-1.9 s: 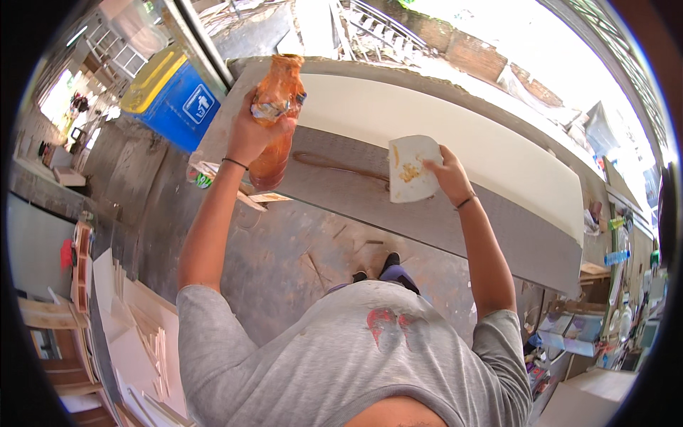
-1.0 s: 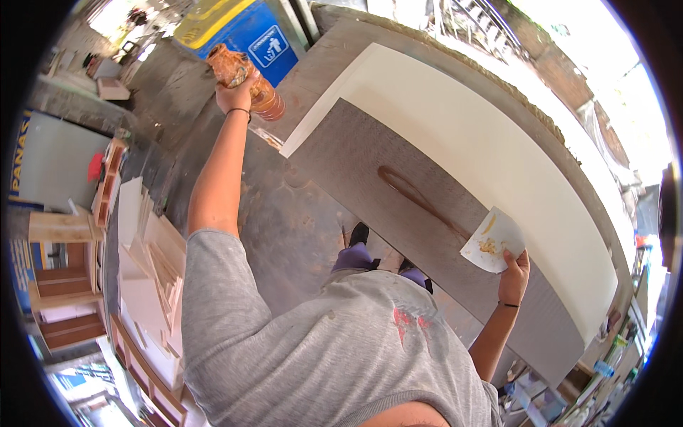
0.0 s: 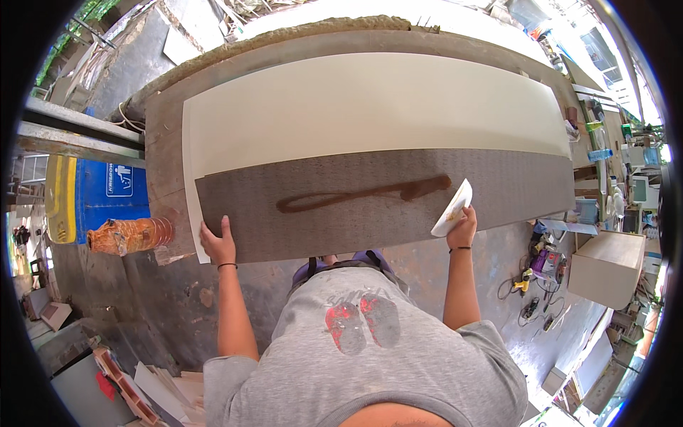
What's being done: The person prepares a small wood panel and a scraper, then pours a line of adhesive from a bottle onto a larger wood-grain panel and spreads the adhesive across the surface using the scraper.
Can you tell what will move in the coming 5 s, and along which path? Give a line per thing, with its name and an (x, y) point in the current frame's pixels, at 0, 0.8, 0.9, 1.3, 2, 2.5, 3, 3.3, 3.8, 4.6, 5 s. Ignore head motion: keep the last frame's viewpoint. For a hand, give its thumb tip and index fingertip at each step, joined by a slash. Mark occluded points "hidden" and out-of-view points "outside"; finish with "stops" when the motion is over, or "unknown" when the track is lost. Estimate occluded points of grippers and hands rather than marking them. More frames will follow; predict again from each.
white plastic scraper: (452, 209) (448, 199) (436, 190) (367, 192) (261, 196) (218, 181) (209, 167) (204, 153) (242, 167) (229, 141) (285, 169)
left hand: (223, 220)/(197, 223) (229, 217)/(207, 219) (230, 216)/(207, 218) (233, 213)/(210, 216) stops
right hand: (465, 208)/(460, 198) (459, 197)/(456, 183) (447, 191)/(448, 176) (378, 179)/(366, 175) (267, 183)/(251, 177) (224, 175)/(209, 160) (213, 162)/(204, 143) (210, 151)/(202, 128) (253, 170)/(244, 145) (241, 140)/(237, 117) (298, 173)/(294, 149)

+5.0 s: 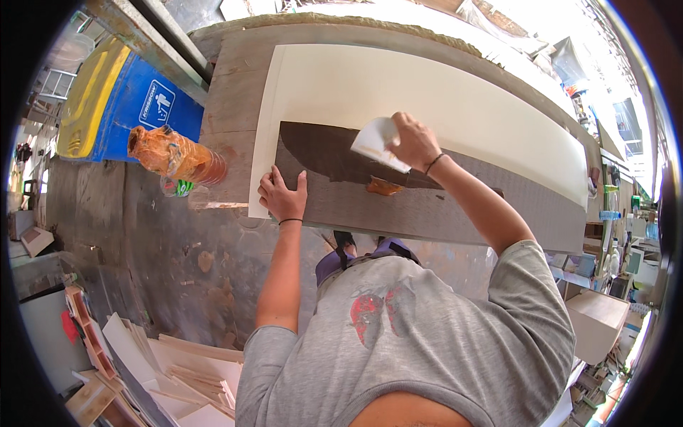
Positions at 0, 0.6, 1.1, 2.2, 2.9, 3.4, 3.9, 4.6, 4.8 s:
white plastic scraper: (378, 144) (363, 118) (399, 177) (416, 137) (445, 146) (476, 193) (498, 163) (514, 154) (514, 206)
right hand: (391, 152)/(393, 129) (377, 115)/(377, 100) (412, 171)/(413, 152) (430, 137)/(432, 122) (458, 147)/(460, 133) (486, 192)/(489, 177) (507, 170)/(512, 157) (520, 162)/(528, 153) (523, 204)/(527, 193)

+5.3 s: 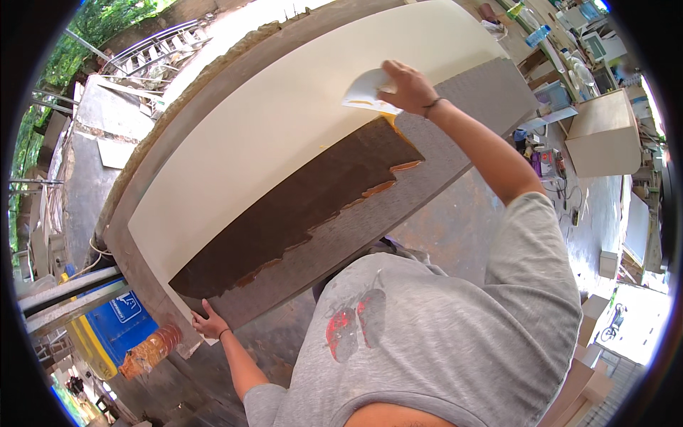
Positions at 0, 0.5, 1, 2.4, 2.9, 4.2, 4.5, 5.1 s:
white plastic scraper: (367, 93) (385, 108) (435, 120) (463, 123) (433, 174) (407, 150) (364, 189) (313, 241)
left hand: (203, 301)/(191, 312) (203, 302)/(191, 312) (202, 304)/(191, 314) (197, 302)/(185, 315) (300, 151)/(266, 112) (228, 301)/(209, 331) (218, 309)/(197, 335) (216, 310)/(207, 310)
right hand: (383, 93)/(385, 73) (396, 104)/(393, 87) (443, 112)/(440, 96) (484, 132)/(480, 121) (471, 176)/(447, 175) (447, 162)/(423, 145) (407, 202)/(383, 176) (339, 253)/(330, 242)

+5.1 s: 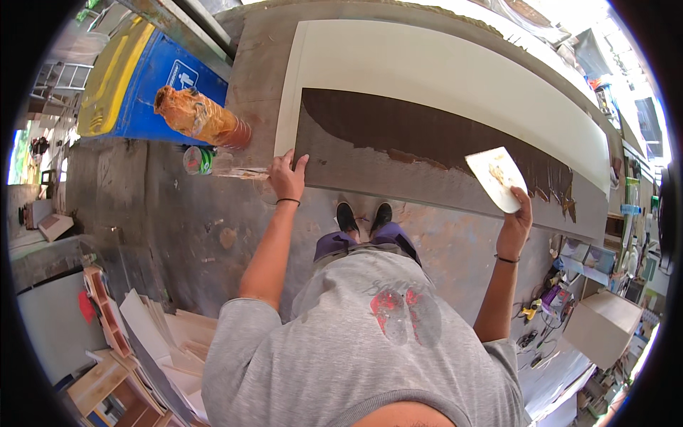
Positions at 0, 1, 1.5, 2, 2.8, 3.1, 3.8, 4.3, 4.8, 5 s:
white plastic scraper: (497, 178) (485, 148) (377, 127) (346, 116) (300, 92) (331, 106) (313, 140) (338, 106) (373, 116) (359, 113)
long grey-brown wood-grain panel: (454, 160) (454, 160) (449, 166) (410, 157) stops
left hand: (307, 158)/(291, 151) (305, 174)/(300, 164) (320, 184)/(311, 165) (318, 181)/(311, 169) (319, 180)/(309, 172) (322, 179)/(313, 170) (325, 181)/(312, 182) (326, 180)/(318, 172) (329, 179)/(322, 164) (327, 179)/(316, 163)
right hand: (507, 201)/(511, 189) (481, 166)/(488, 151) (367, 135)/(377, 128) (339, 128)/(350, 119) (301, 107)/(308, 93) (327, 134)/(333, 109) (322, 162)/(322, 148) (335, 134)/(337, 113) (371, 134)/(378, 126) (357, 126)/(364, 121)

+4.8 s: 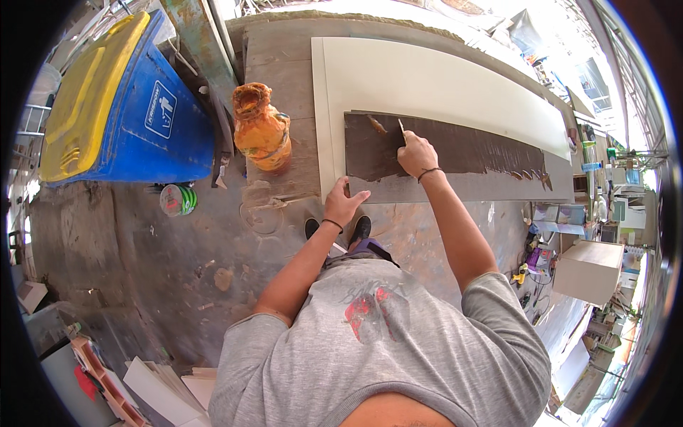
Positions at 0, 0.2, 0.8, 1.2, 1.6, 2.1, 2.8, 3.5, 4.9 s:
white plastic scraper: (402, 130) (387, 129) (365, 128) (334, 129) (392, 141) (398, 145) (349, 196) (350, 206) (377, 223)
long grey-brown wood-grain panel: (472, 162) (472, 162) (472, 162) (472, 162) (472, 162) (472, 162) (472, 162) (459, 173) (470, 165)
left hand: (365, 194)/(350, 181) (364, 194)/(346, 180) (365, 195)/(347, 178) (363, 194)/(345, 178) (358, 195)/(350, 201) (352, 201)/(351, 208) (303, 206)/(309, 207) (343, 149)/(334, 148) (332, 143)/(318, 151)
right hand: (405, 147)/(406, 139) (390, 141)/(391, 135) (369, 134)/(366, 128) (349, 136)/(341, 124) (411, 164)/(401, 143) (410, 160)/(402, 146) (372, 206)/(359, 200) (372, 215)/(362, 209) (399, 232)/(386, 227)

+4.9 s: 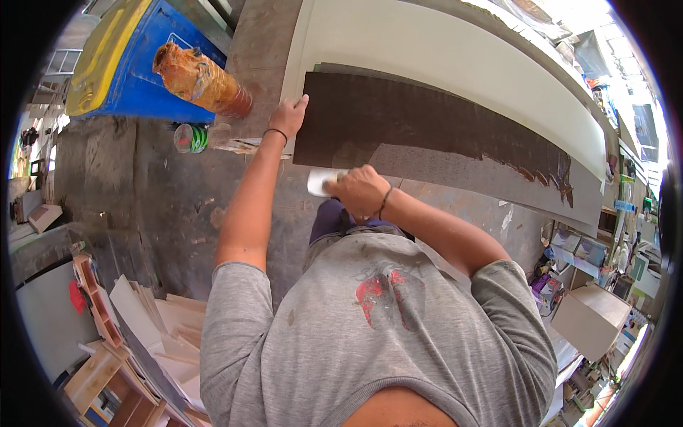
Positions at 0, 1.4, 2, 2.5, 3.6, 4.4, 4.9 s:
white plastic scraper: (324, 183) (416, 158) (431, 203) (476, 202) (531, 181) (483, 153) (409, 134)
long grey-brown wood-grain panel: (450, 139) (462, 144) (461, 146) (462, 143) (475, 149) stops
left hand: (305, 96)/(297, 104) (303, 95)/(292, 108) (297, 92)/(284, 103) (288, 91)/(272, 101) (500, 212)/(494, 222) (511, 192)/(513, 205) (519, 196)/(521, 210)
right hand: (346, 198)/(335, 190) (436, 178)/(419, 160) (457, 211)/(440, 198) (498, 216)/(482, 203) (538, 198)/(534, 182) (501, 151)/(486, 149) (433, 123)/(410, 129)

